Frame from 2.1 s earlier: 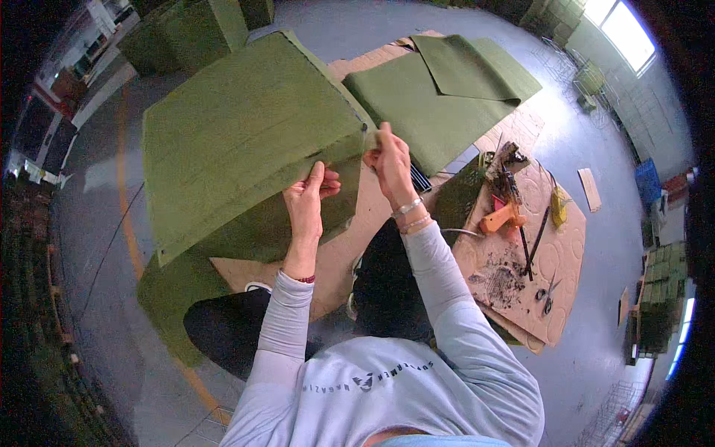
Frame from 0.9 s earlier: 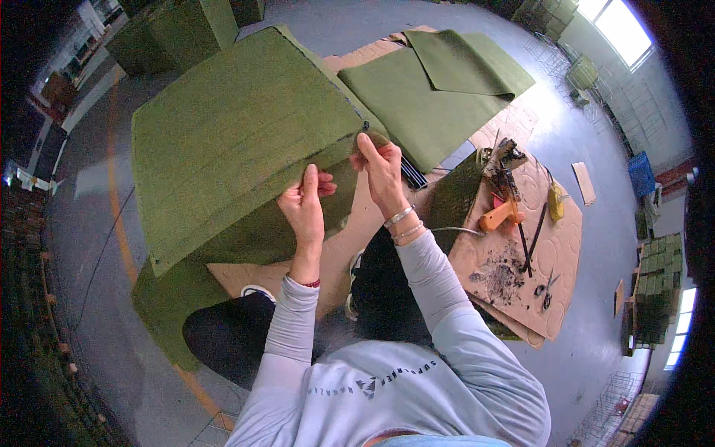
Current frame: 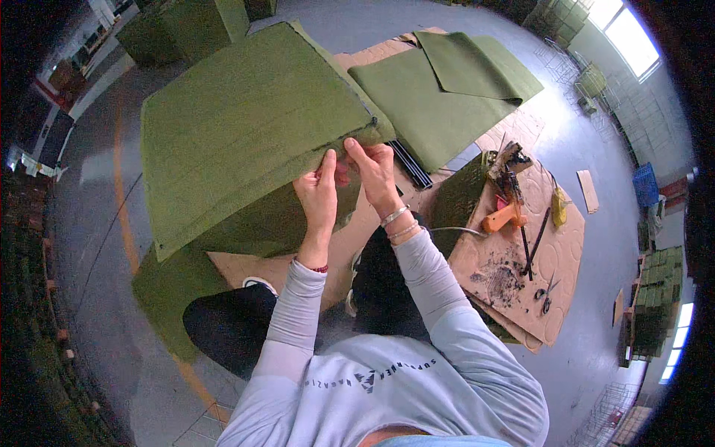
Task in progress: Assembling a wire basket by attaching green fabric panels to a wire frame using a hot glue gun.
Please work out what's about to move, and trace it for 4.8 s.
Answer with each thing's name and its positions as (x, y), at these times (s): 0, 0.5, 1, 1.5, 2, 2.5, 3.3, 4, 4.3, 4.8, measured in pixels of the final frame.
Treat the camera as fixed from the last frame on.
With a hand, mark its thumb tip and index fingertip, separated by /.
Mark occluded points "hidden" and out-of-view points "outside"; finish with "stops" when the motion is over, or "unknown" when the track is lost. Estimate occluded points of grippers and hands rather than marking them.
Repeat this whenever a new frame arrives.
green fabric-covered wire basket: (259, 143) (255, 149) (252, 149) (252, 149) (251, 150) (247, 149) (241, 155) (236, 157) stops
left hand: (332, 150)/(343, 164) (300, 166)/(313, 172) (297, 166)/(310, 172) (300, 166)/(312, 183) (272, 179)/(285, 188) (273, 175)/(285, 194) (252, 190)/(263, 196) (234, 202)/(244, 209) (217, 214)/(232, 224) (220, 213)/(231, 221)
right hand: (348, 143)/(349, 161) (335, 151)/(336, 166) (326, 150)/(326, 161) (314, 157)/(318, 178) (302, 167)/(305, 187) (294, 166)/(298, 191) (271, 179)/(279, 203) (251, 191)/(257, 213) (240, 202)/(246, 224) (237, 203)/(241, 220)

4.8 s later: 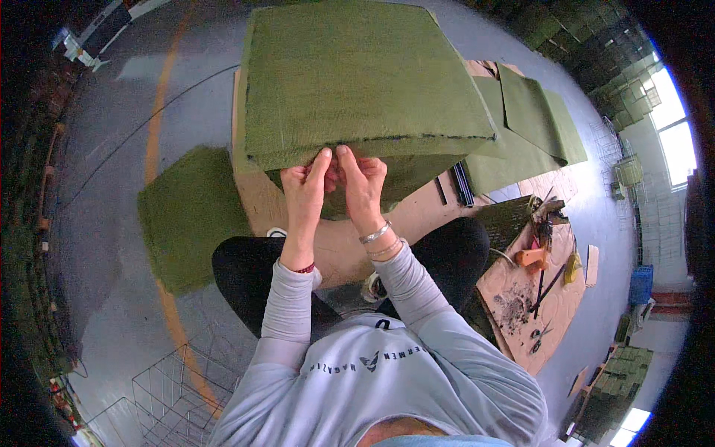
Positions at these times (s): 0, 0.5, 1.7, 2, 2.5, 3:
left hand: (325, 152)/(330, 164) (300, 152)/(312, 166) (274, 156)/(285, 173) (273, 158)/(286, 173) (272, 175)/(283, 183) (291, 209)/(295, 216)
right hand: (343, 149)/(338, 168) (324, 150)/(321, 173) (293, 156)/(288, 174) (296, 156)/(291, 173) (335, 164)/(329, 165) (388, 176)/(383, 175)

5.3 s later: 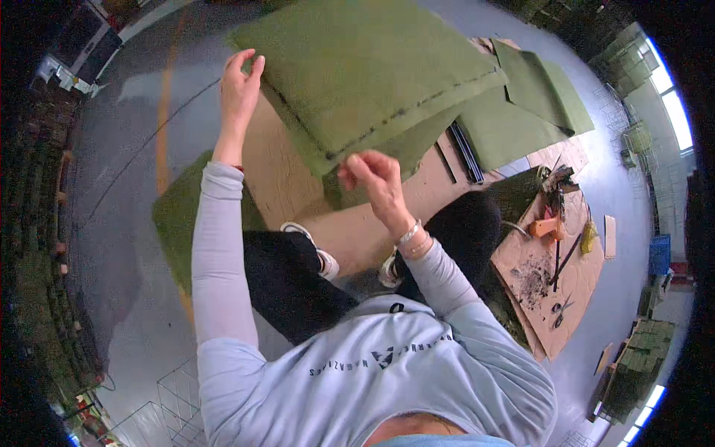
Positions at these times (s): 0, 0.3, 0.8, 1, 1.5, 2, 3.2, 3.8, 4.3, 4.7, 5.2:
green fabric-covered wire basket: (363, 89) (359, 77) (335, 84) (326, 94) (314, 93) (330, 102) (417, 119) (413, 117) (423, 118) (412, 105) (351, 92)
left hand: (261, 56)/(254, 53) (253, 31)/(242, 28) (225, 54)/(218, 57) (195, 113)/(181, 114) (185, 104)/(178, 108) (159, 107)/(158, 114) (395, 134)/(411, 115) (396, 104)/(400, 101) (396, 132)/(404, 123) (351, 143)/(350, 130) (225, 109)/(213, 95)
right hand: (349, 158)/(346, 166) (350, 163)/(346, 172) (401, 149)/(397, 159) (427, 122)/(422, 129) (431, 121)/(428, 115) (408, 134)/(415, 119) (400, 135)/(404, 121) (398, 135)/(401, 122) (409, 134)/(420, 117) (404, 146)/(424, 115) (423, 101)/(409, 108)

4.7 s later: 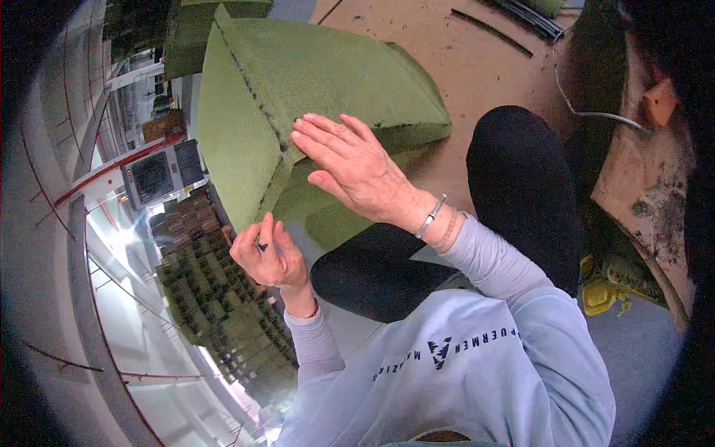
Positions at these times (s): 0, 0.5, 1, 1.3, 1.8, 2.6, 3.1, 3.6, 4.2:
green fabric-covered wire basket: (296, 117) (267, 149) (264, 154) (263, 155) (258, 156) (251, 161) (281, 136) (287, 100) hidden
orange hot glue gun: (657, 98) (657, 98) (657, 98) (657, 98) (657, 98) (657, 98) (657, 98) hidden (342, 72)
left hand: (276, 222)/(266, 216) (234, 224)/(224, 219) (248, 214)/(236, 207) (251, 213)/(242, 201) (254, 212)/(246, 199) (256, 215)/(244, 200) (260, 210)/(247, 198) (280, 167)/(265, 155) unknown
right hand: (315, 179)/(297, 133) (296, 103)/(308, 110) (300, 107)/(309, 112) (302, 105)/(312, 110) (299, 96)/(305, 92) (303, 119)/(289, 88) outside unknown

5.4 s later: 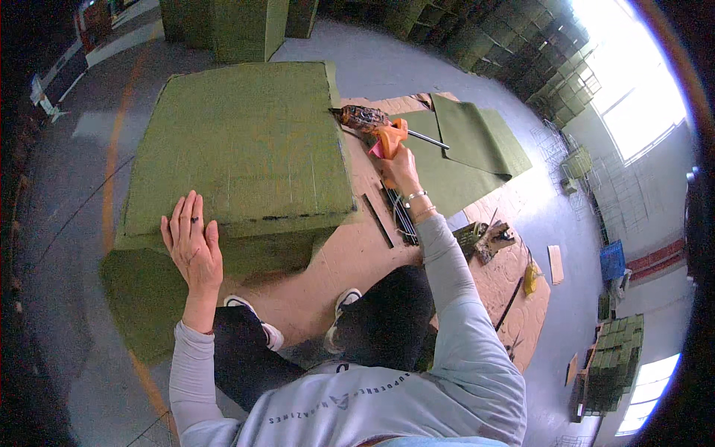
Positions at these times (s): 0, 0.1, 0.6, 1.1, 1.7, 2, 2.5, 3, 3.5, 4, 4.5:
green fabric-covered wire basket: (240, 165) (239, 164) (236, 162) (237, 164) (239, 166) (236, 170) (239, 175) (242, 181) (245, 178) stops
orange hot glue gun: (377, 126) (376, 119) (367, 93) (363, 81) (369, 98) (377, 118) (387, 157) (402, 205) (422, 224) (411, 215) (393, 219)
right hand: (378, 160)/(391, 154) (377, 153)/(390, 148) (372, 121)/(381, 118) (363, 108)/(374, 98) (371, 124)/(382, 115) (384, 147)/(394, 144) (392, 191)/(399, 180) (400, 236)/(405, 223) (405, 256)/(410, 242) (415, 249)/(424, 227) (383, 253)/(390, 240)

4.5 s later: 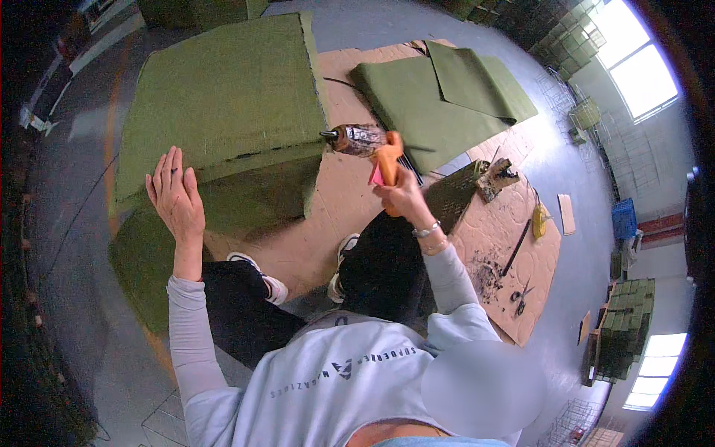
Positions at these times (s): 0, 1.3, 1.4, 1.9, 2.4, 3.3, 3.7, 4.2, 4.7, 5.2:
orange hot glue gun: (374, 146) (347, 157) (351, 158) (389, 153) (393, 152) (370, 112) (402, 104) (361, 107) (362, 89) (390, 95)
right hand: (373, 187)/(380, 174) (340, 199)/(345, 193) (343, 200)/(351, 194) (379, 189)/(394, 176) (386, 194)/(397, 179) (370, 151)/(378, 142) (394, 138)/(403, 136) (365, 139)/(370, 134) (365, 125)/(372, 121) (383, 126)/(387, 117)

